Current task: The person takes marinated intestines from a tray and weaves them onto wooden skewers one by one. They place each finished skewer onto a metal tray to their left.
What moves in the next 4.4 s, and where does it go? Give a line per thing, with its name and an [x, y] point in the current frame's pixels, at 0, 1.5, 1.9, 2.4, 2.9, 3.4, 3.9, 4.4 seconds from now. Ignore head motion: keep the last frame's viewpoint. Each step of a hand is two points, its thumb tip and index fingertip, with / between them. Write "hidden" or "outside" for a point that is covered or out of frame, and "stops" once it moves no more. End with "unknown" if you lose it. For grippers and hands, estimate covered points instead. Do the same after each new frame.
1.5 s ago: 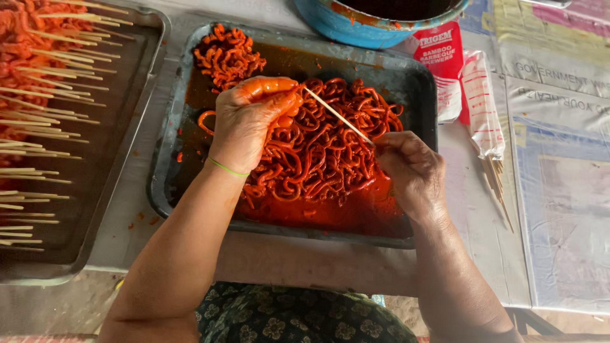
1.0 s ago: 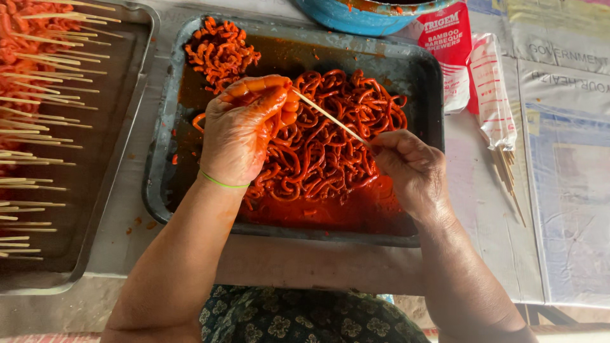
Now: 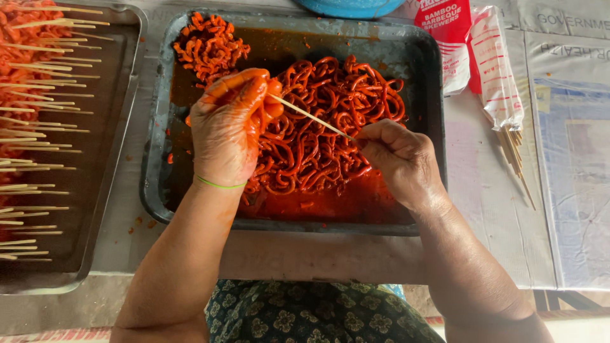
bamboo skewer: [317, 119] [320, 122] [320, 124] [330, 102] [324, 114] [321, 117] [327, 104] [333, 117]
marinated intestine strand: [264, 109] [269, 104] [271, 107] [292, 101] [274, 100] [282, 101] [298, 101] [286, 114]
left hand: [256, 85]/[259, 74] [260, 95]/[258, 84] [264, 97]/[264, 87] [279, 108]/[284, 99] [258, 92]/[263, 82] [265, 96]/[265, 86] [281, 110]/[286, 100] [270, 97]/[274, 92]
right hand: [364, 147]/[359, 140] [361, 149]/[354, 144] [358, 151]/[353, 145] [371, 138]/[367, 129] [369, 136]/[368, 129] [361, 143]/[358, 134] [369, 136]/[371, 125] [381, 133]/[383, 127]

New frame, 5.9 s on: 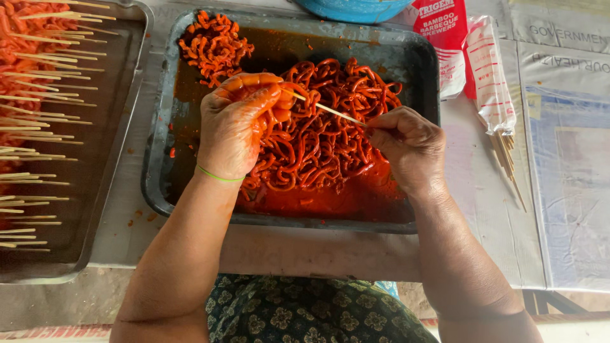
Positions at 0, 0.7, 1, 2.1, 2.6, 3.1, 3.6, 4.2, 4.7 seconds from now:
bamboo skewer: [330, 110] [324, 106] [325, 102] [328, 109] [341, 96] [339, 107] [325, 107] [338, 96] [335, 104]
marinated intestine strand: [294, 103] [297, 97] [298, 96] [297, 102] [307, 94] [302, 102] [299, 97] [301, 90] [298, 95]
left hand: [268, 88]/[272, 80] [281, 93]/[285, 85] [288, 97]/[292, 90] [280, 92]/[279, 83] [282, 95]/[284, 90] [269, 89]/[271, 80] [285, 91]/[291, 86] [270, 84]/[276, 79] [268, 82]/[269, 75]
right hand: [370, 135]/[370, 129] [363, 133]/[366, 127] [368, 126]/[372, 126] [369, 130]/[373, 130] [384, 120]/[390, 118] [384, 124]/[392, 124] [365, 128]/[375, 129] [386, 117]/[387, 118] [380, 123]/[383, 125]

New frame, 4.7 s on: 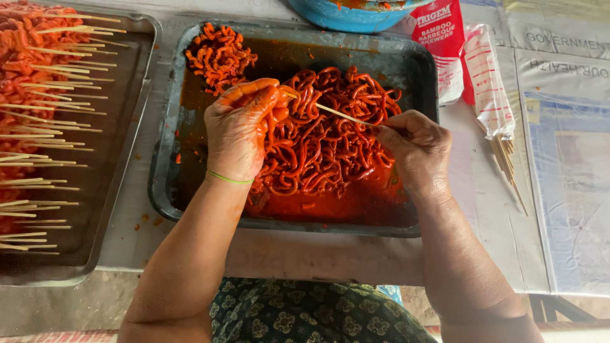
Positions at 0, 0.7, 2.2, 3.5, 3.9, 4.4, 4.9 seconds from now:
bamboo skewer: [335, 111] [323, 109] [333, 105] [328, 110] [328, 114] [358, 71] [463, 51]
marinated intestine strand: [299, 103] [298, 98] [302, 99] [298, 101] [299, 105] [361, 83] [432, 44]
left hand: [270, 91]/[271, 84] [289, 100]/[296, 95] [286, 97]/[292, 88] [283, 93]/[291, 88] [287, 95]/[293, 88] [322, 125]/[326, 116] [263, 120]/[255, 90]
right hand: [379, 130]/[382, 131] [367, 133]/[369, 130] [376, 122]/[380, 121] [368, 128]/[374, 130] [370, 137]/[371, 135] [402, 115]/[399, 113] [463, 91]/[465, 94]

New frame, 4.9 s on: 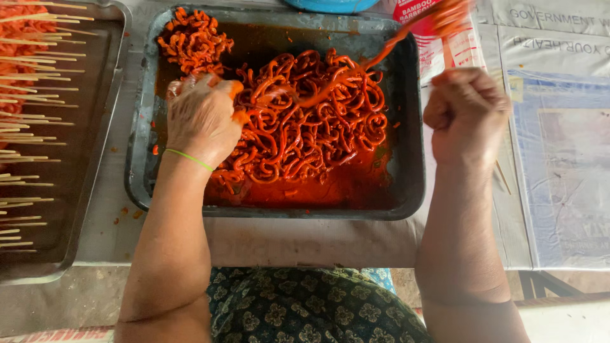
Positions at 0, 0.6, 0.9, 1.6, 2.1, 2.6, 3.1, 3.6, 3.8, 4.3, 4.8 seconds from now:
bamboo skewer: [446, 33] [324, 86] [317, 107] [326, 98] [309, 96] [322, 85] [326, 99] [317, 95] [307, 92] [325, 93] [327, 95]
marinated intestine strand: [415, 27] [321, 92] [312, 107] [315, 97] [305, 99] [315, 88] [314, 99] [307, 94] [298, 93] [311, 91] [312, 92]
left hand: [245, 112]/[236, 80] [272, 98]/[287, 93] [265, 95]/[275, 84] [247, 83]/[251, 74] [268, 88]/[268, 84] [272, 100]/[281, 92] [250, 82]/[257, 74] [253, 78]/[257, 72] [265, 82]/[269, 78] [256, 79]/[261, 72] [255, 82]/[257, 73]
right hand: [447, 75]/[449, 78] [375, 114]/[374, 109] [368, 122]/[368, 116] [375, 114]/[378, 111] [355, 120]/[356, 115] [373, 109]/[371, 107] [379, 109]/[385, 105] [364, 115]/[368, 111] [354, 119]/[355, 114] [374, 114]/[377, 106] [374, 112]/[380, 107]

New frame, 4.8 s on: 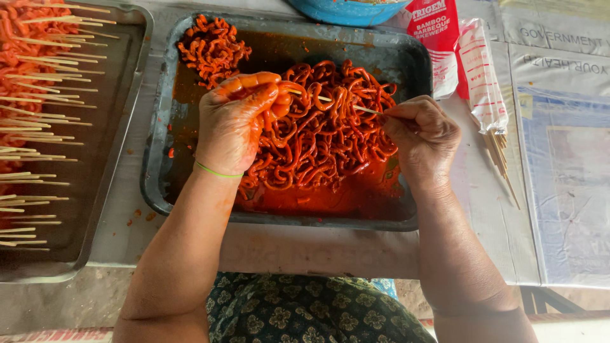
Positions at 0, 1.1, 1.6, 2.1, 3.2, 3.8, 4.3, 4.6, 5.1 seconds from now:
bamboo skewer: [338, 103] [339, 96] [336, 101] [321, 102] [338, 101] [329, 99] [342, 95] [340, 99] [336, 105]
marinated intestine strand: [324, 100] [323, 94] [316, 96] [308, 98] [317, 97] [310, 94] [323, 92] [321, 97] [316, 100]
right hand: [383, 122]/[390, 117] [390, 114]/[392, 112] [383, 118]/[389, 120] [369, 125]/[372, 123] [384, 119]/[393, 118] [373, 119]/[378, 121] [393, 110]/[398, 110] [392, 114]/[400, 112] [383, 118]/[391, 117]

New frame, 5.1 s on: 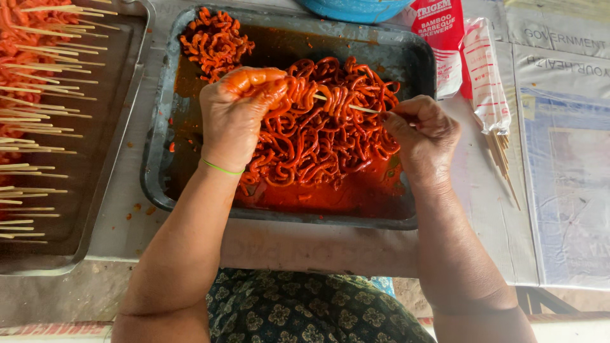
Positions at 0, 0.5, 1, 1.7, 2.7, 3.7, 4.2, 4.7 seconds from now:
bamboo skewer: [338, 103] [336, 96] [340, 100] [340, 100] [339, 99] [331, 100] [327, 106] [317, 100]
left hand: [277, 83]/[279, 73] [286, 95]/[287, 75] [269, 77]/[275, 74] [270, 80]/[272, 71] [272, 78]/[274, 69] [277, 79]/[280, 67] [277, 82]/[282, 71] [295, 91]/[299, 83]
right hand: [386, 117]/[394, 117] [378, 117]/[377, 118] [389, 116]/[394, 112] [386, 117]/[390, 114] [386, 115]/[391, 112] [373, 118]/[381, 118] [368, 126]/[369, 129] [364, 125]/[367, 127]

